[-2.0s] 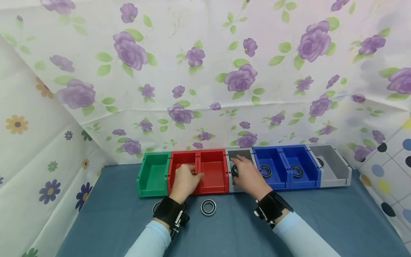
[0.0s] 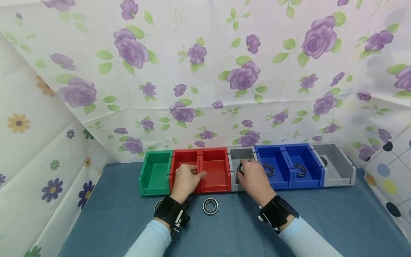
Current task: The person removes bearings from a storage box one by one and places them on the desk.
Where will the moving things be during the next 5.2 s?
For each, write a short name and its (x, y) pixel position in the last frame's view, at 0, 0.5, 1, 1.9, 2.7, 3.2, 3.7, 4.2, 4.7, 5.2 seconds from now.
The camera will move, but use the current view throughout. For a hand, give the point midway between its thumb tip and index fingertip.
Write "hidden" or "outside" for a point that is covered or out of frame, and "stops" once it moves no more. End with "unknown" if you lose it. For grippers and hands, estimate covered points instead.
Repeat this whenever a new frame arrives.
black and silver ball bearing: (241, 168) (241, 177) (238, 196) (232, 207) stops
right hand: (236, 166) (232, 175) (229, 194) (225, 205) (226, 203) (242, 173) (260, 161) (260, 161) (260, 166) (261, 167)

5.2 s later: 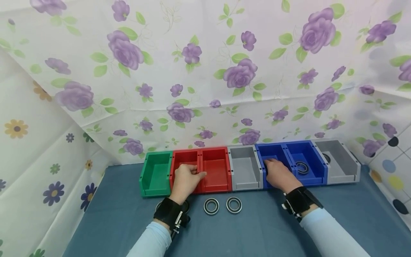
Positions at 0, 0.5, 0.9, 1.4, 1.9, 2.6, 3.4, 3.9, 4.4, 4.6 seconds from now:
black and silver ball bearing: (266, 168) (267, 168) (267, 169) (270, 170) (274, 166) (270, 172) (262, 195) (259, 203) (257, 204) (255, 204)
right hand: (262, 165) (263, 168) (263, 168) (262, 168) (264, 163) (259, 169) (252, 193) (248, 201) stops

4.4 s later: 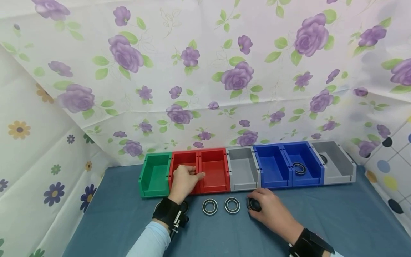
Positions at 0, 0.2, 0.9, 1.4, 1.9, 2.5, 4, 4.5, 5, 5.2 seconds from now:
right hand: (244, 203) (244, 203) (243, 203) (245, 199) (265, 171) (288, 158) (289, 164) stops

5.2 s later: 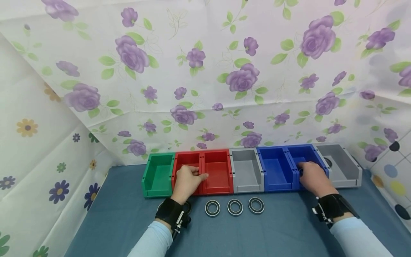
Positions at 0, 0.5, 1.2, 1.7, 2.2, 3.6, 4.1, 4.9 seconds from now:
black and silver ball bearing: (301, 171) (301, 171) (307, 167) (307, 164) (299, 170) (280, 203) (278, 204) (276, 204)
right hand: (294, 169) (294, 168) (298, 164) (296, 162) (288, 168) (269, 201) (267, 202) (265, 202)

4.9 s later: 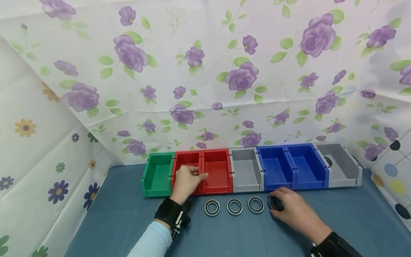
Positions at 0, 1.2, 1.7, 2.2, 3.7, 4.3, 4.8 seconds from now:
right hand: (265, 202) (293, 164) (320, 148) (331, 155) (319, 166) stops

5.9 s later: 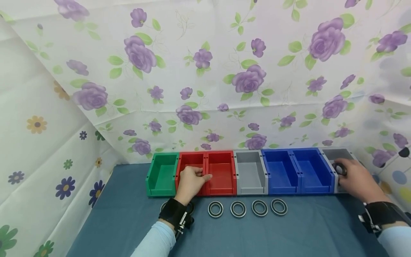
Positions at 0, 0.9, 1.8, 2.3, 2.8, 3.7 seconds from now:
black and silver ball bearing: (340, 168) (341, 157) (316, 183) (307, 193) (305, 202) hidden
right hand: (332, 168) (332, 157) (307, 183) (297, 193) (295, 200) unknown

